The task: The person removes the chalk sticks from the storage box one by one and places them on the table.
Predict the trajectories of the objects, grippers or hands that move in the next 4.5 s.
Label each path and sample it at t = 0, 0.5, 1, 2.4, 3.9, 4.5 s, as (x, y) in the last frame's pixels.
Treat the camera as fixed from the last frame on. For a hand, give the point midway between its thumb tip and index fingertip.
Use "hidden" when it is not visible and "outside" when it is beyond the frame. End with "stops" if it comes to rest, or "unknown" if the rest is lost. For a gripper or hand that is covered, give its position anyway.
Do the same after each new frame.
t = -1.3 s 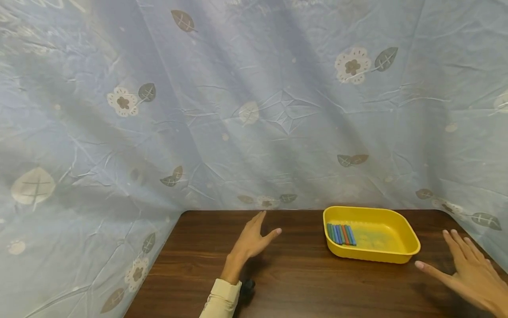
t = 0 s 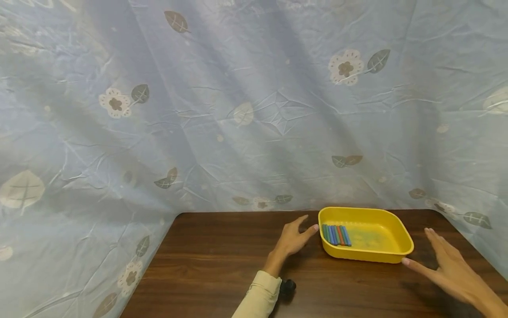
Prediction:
yellow plastic storage box: (365, 235) (365, 235) (365, 235) (316, 237) (306, 239) (308, 238)
blue chalk stick: (347, 236) (347, 236) (347, 236) (301, 240) (294, 240) (294, 240)
green chalk stick: (344, 236) (344, 236) (344, 236) (298, 240) (291, 240) (291, 240)
orange chalk stick: (341, 236) (341, 236) (341, 236) (295, 240) (289, 240) (289, 240)
left hand: (311, 219) (319, 221) (320, 222) (274, 229) (267, 230) (268, 230)
right hand: (417, 239) (416, 239) (415, 240) (381, 233) (320, 226) (307, 227)

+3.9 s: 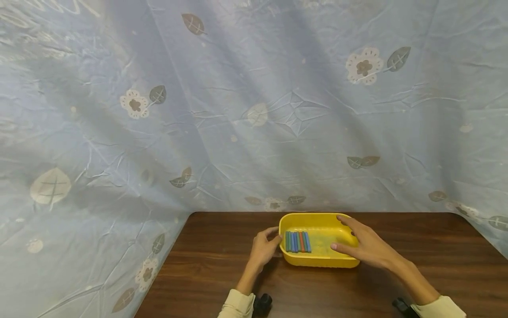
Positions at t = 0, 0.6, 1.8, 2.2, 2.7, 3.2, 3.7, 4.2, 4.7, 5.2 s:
blue chalk stick: (308, 242) (308, 242) (308, 242) (308, 241) (309, 237) (309, 232) (307, 248) (307, 263) (307, 278) (306, 286)
right hand: (335, 228) (321, 228) (308, 239) (307, 242) (307, 238) (308, 233) (306, 247) (306, 262) (305, 276) (305, 285)

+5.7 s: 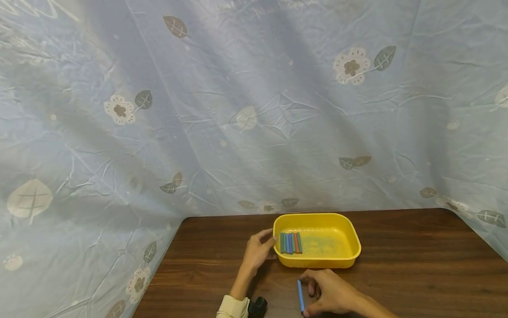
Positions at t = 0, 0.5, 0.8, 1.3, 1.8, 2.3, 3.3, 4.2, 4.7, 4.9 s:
right hand: (300, 294) (300, 297) (300, 297) (301, 297) (300, 284) (297, 266) (302, 236) (299, 239) (298, 243) (298, 243)

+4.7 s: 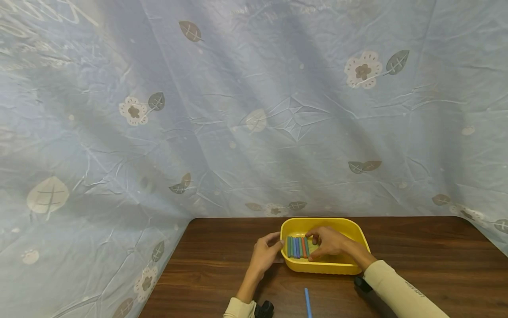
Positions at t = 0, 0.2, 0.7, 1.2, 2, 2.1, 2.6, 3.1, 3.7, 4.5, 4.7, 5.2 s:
green chalk stick: (307, 247) (307, 247) (307, 245) (308, 241) (308, 264) (308, 266) (311, 284) (313, 295) (314, 300) (313, 302) stops
right hand: (306, 247) (306, 247) (307, 245) (306, 242) (306, 261) (306, 264) (309, 282) (311, 293) (312, 299) (310, 301) (311, 301) (309, 288)

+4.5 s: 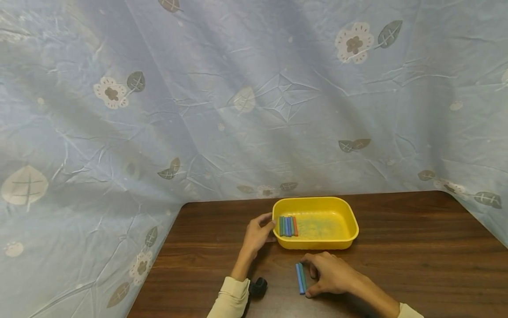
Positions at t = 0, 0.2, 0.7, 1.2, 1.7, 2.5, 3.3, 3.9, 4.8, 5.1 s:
right hand: (301, 278) (301, 278) (299, 266) (296, 249) (299, 228) (298, 217) (295, 221) (294, 225) stops

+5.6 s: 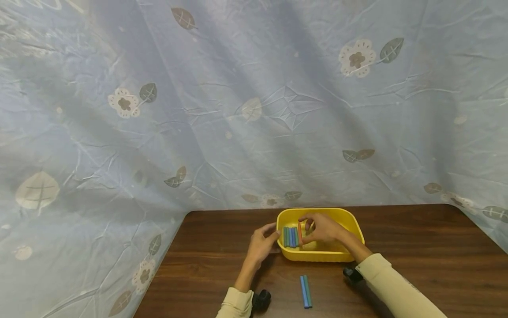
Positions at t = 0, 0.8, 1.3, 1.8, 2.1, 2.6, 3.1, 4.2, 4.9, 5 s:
orange chalk stick: (300, 232) (303, 236) (305, 245) (307, 255) (307, 267) (309, 278) (310, 285) (311, 293) stops
right hand: (298, 231) (301, 233) (302, 243) (304, 251) (304, 263) (307, 275) (308, 282) (308, 292) stops

